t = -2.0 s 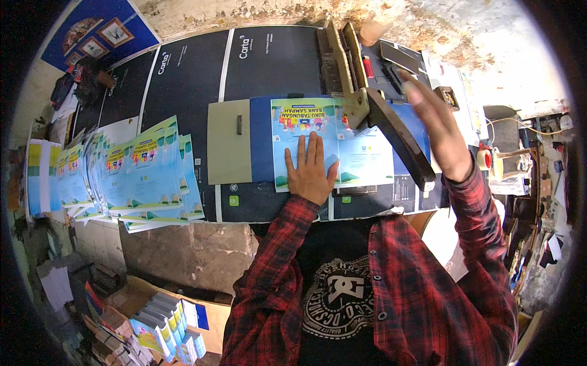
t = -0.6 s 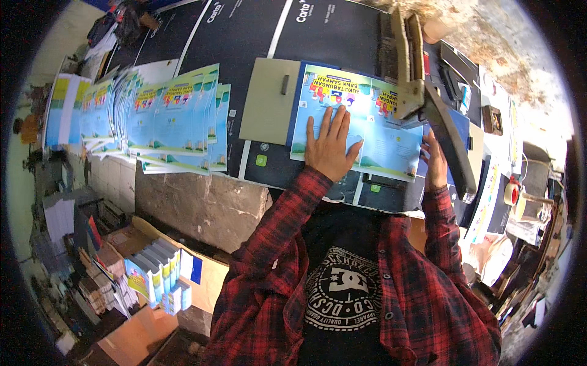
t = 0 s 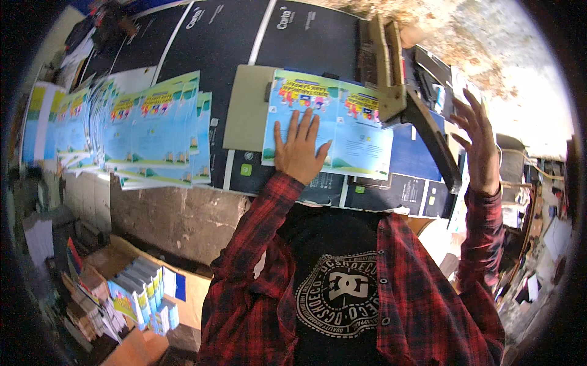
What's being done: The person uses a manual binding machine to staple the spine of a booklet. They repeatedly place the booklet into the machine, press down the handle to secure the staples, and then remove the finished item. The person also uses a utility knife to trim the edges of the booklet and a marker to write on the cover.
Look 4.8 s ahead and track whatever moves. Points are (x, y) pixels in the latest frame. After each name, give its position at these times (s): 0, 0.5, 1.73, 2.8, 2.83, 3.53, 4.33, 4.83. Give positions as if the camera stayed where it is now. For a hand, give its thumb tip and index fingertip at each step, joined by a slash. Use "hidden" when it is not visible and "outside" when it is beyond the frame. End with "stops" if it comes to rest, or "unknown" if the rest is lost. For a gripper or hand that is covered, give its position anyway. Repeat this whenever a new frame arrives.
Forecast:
long dark stapler lever handle: (435, 142) (407, 141) (436, 146) stops
light blue printed booklet: (338, 124) (332, 121) (144, 115) stops
light blue printed booklet: hidden hidden (469, 197) (466, 180) (465, 180) (464, 188) (412, 233) (405, 160)
right hand: (486, 111)/(466, 92) (379, 162)/(412, 131) (434, 174)/(445, 159) (453, 190)/(477, 192) (452, 190)/(477, 192) (456, 192)/(475, 187) (431, 212)/(434, 213) (397, 122)/(401, 117)

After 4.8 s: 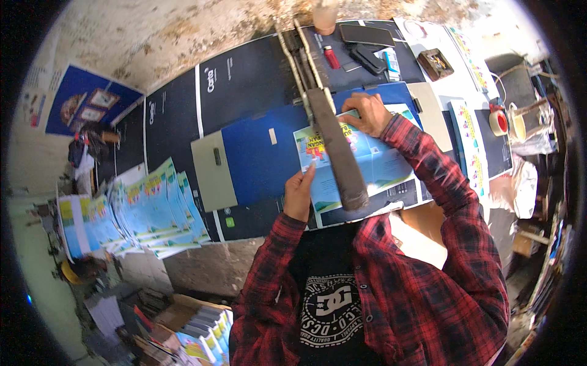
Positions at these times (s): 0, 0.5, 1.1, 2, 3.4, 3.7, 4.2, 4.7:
long dark stapler lever handle: (338, 151) (338, 151) (338, 151) (338, 151) (341, 139) (361, 135) stops
light blue printed booklet: (356, 160) (348, 144) (360, 135) (371, 133) (353, 139) (356, 137) (366, 129) (341, 137)
left hand: (312, 168)/(321, 166) (263, 166)/(273, 165) (272, 156)/(276, 157) (299, 154)/(294, 147) (337, 167)/(318, 143) (336, 166)/(319, 142) (340, 163)/(328, 140) (317, 167)/(303, 147)
right hand: (342, 120)/(349, 111) (330, 146)/(345, 118) (341, 138)/(355, 107) (346, 133)/(361, 102) (315, 175)/(329, 125) (341, 131)/(338, 99) (400, 125)/(418, 97) (379, 129)/(388, 101)

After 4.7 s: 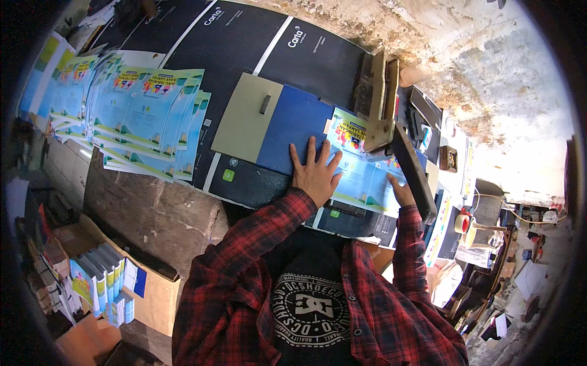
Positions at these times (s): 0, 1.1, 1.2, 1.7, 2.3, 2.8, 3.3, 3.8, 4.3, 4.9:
long dark stapler lever handle: (415, 174) (418, 175) (416, 176) (416, 176) (416, 176) (416, 176) (395, 173) (410, 173) (410, 173) (408, 169)
light blue printed booklet: (371, 165) (372, 166) (371, 166) (353, 164) (334, 157) (340, 158) (342, 160) (339, 157) (327, 150) (319, 147)
left hand: (340, 175)/(338, 152) (336, 171)/(333, 147) (335, 167)/(327, 143) (307, 135)/(304, 136) (278, 124)/(272, 123) (343, 181)/(336, 149) (346, 182)/(340, 151) (342, 178)/(334, 147) (330, 173)/(323, 142) (318, 167)/(311, 138)
right hand: (388, 176)/(407, 162) (422, 162)/(410, 141) (428, 148)/(418, 137) (377, 188)/(401, 174) (360, 176)/(383, 161) (381, 180)/(393, 161) (353, 185)/(394, 157) (429, 157)/(420, 143) (385, 171)/(386, 164) (399, 158)/(416, 131)

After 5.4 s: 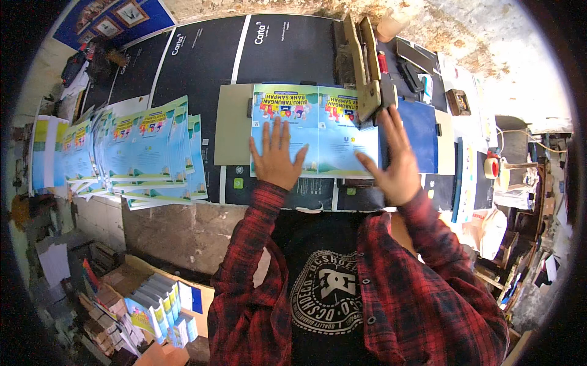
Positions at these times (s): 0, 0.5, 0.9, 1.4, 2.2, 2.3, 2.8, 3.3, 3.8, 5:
long dark stapler lever handle: (390, 133) (406, 135) stops
light blue printed booklet: (317, 131) (313, 140) (158, 139) (137, 142) stops
light blue printed booklet: (465, 178) (465, 178) (465, 178) (458, 174) (423, 195) (416, 184) (371, 165) (360, 139) (390, 140) (398, 141)
left hand: (303, 148)/(282, 122) (258, 136)/(241, 136) (104, 153)/(103, 144) (164, 147)/(162, 134) (390, 208)/(373, 176) (375, 196)/(360, 179) (307, 170)/(304, 160) (283, 137)/(287, 135) (320, 123)/(323, 127) (331, 127)/(335, 131)
right hand: (363, 151)/(386, 110) (370, 162)/(373, 144) (415, 174)/(428, 160) (455, 181)/(469, 184) (423, 186)/(428, 184) (415, 172)/(420, 169) (370, 176)/(386, 152) (368, 140)/(383, 123) (390, 134)/(405, 118) (368, 129)/(394, 109)

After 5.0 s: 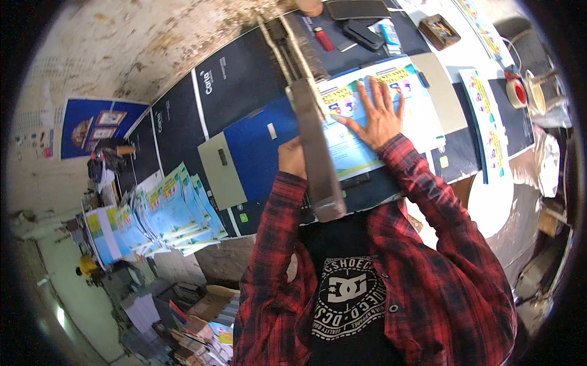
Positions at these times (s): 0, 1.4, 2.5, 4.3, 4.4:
long dark stapler lever handle: (317, 151) (324, 145) (323, 140) (314, 148) (314, 148)
light blue printed booklet: (378, 119) (383, 111) (393, 109) (393, 106) (391, 104)
left hand: (306, 134)/(314, 134) (340, 154)/(320, 130) (336, 151)/(325, 132) stops
right hand: (342, 120)/(362, 82) (313, 157)/(315, 105) (317, 161)/(323, 115) (309, 69)/(317, 56) (328, 58)/(338, 49)

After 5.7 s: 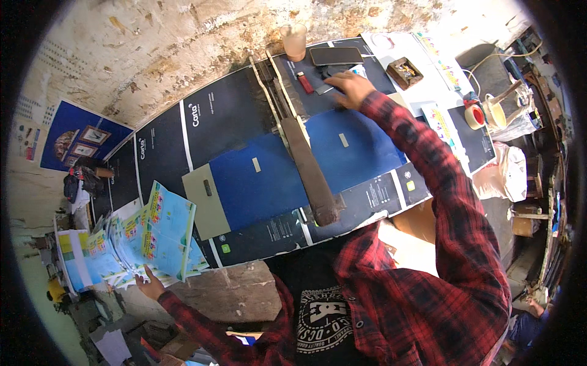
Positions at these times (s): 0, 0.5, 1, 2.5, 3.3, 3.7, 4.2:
small gray metal blade: (324, 90) (334, 84) (393, 155) (298, 174) stops
left hand: (145, 268)/(137, 274) (161, 305)/(151, 295) (359, 227)/(340, 199) (302, 200)/(298, 180) stops
right hand: (333, 95)/(327, 82) (341, 87)/(328, 78) (397, 158)/(384, 146) (307, 197)/(308, 145) (299, 187)/(310, 142) (303, 199)/(309, 147) (305, 205)/(309, 158)

